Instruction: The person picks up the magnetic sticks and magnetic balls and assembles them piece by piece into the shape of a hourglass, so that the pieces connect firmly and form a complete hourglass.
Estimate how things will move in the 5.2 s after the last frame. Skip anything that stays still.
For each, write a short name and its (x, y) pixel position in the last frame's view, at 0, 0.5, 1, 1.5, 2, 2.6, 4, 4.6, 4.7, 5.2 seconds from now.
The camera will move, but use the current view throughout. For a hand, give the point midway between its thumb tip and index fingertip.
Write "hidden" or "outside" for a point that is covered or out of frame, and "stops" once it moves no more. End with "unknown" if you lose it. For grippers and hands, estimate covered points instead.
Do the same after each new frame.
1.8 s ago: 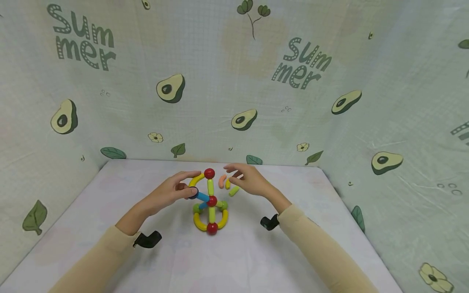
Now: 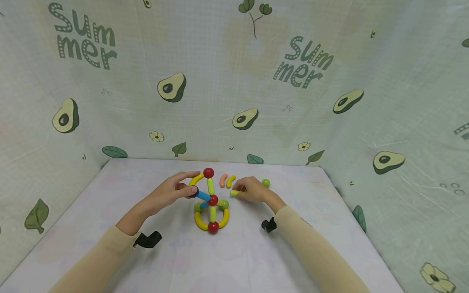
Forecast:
light green straight magnetic stick: (236, 193) (228, 184) (216, 187) stops
light green magnetic ball: (266, 183) (266, 183) (266, 183) (266, 183) (266, 183) hidden (266, 184) (259, 181) (255, 179) (230, 173)
right hand: (235, 196) (227, 186) (216, 189) (213, 191) (215, 188) (241, 182) (266, 187) (258, 183) (254, 181) (229, 176)

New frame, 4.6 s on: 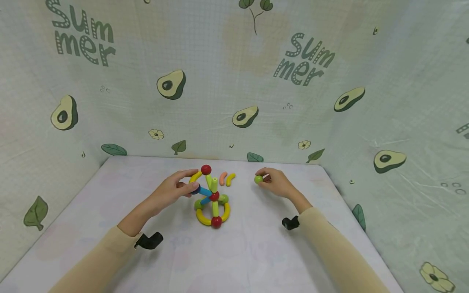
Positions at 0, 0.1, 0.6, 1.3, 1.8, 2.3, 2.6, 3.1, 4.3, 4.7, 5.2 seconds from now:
light green magnetic ball: (259, 179) (254, 177) (230, 172) (215, 175) stops
yellow curved magnetic stick: (229, 178) (229, 178) (229, 178) (229, 178) (229, 178) (229, 178) (229, 178) (229, 178) (232, 185) (233, 189) (234, 180)
right hand: (258, 181) (254, 180) (229, 174) (214, 177) (212, 177) (214, 176) (225, 175) (228, 181) (231, 189) (233, 191) (233, 184)

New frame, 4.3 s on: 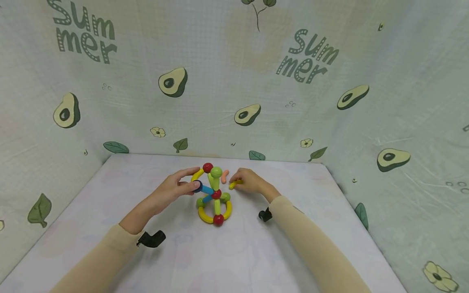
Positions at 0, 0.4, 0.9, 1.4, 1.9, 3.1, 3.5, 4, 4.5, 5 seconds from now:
light green magnetic ball: (216, 173) (216, 172) (216, 173) (216, 173) (217, 173) (226, 174) (231, 175) stops
yellow curved magnetic stick: (234, 184) (235, 187) (236, 179) (234, 166) (223, 155) (221, 158) (223, 161) (223, 164) stops
right hand: (233, 187) (235, 189) (234, 182) (230, 167) (219, 155) (219, 159) (221, 162) (220, 165) stops

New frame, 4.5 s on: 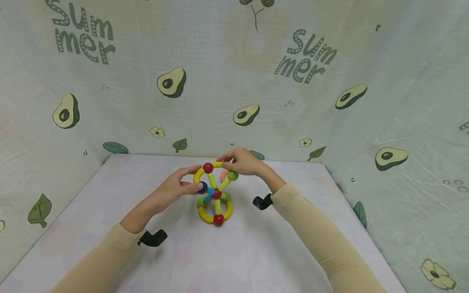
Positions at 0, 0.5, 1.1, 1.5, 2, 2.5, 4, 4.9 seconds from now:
light green straight magnetic stick: (224, 185) (224, 185) (224, 184) (224, 183) (221, 181) (219, 179) (213, 178) (212, 177)
light green magnetic ball: (233, 175) (233, 176) (232, 173) (231, 172) (225, 168) (222, 167) (216, 165) (215, 164)
yellow curved magnetic stick: (223, 164) (222, 165) (220, 165) (218, 165) (212, 165) (209, 164) (202, 163) (202, 163)
right hand: (219, 165) (219, 166) (224, 171) (225, 171) (221, 169) (217, 168) (226, 173) (225, 185)

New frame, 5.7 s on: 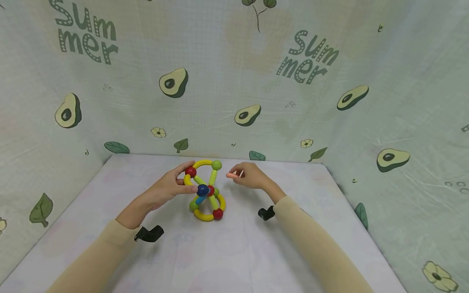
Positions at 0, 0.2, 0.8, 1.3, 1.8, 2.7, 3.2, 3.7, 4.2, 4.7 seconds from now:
left hand: (195, 176) (195, 176) (195, 176) (196, 178) (199, 177) (203, 175) stops
right hand: (232, 179) (231, 174) (226, 169) stops

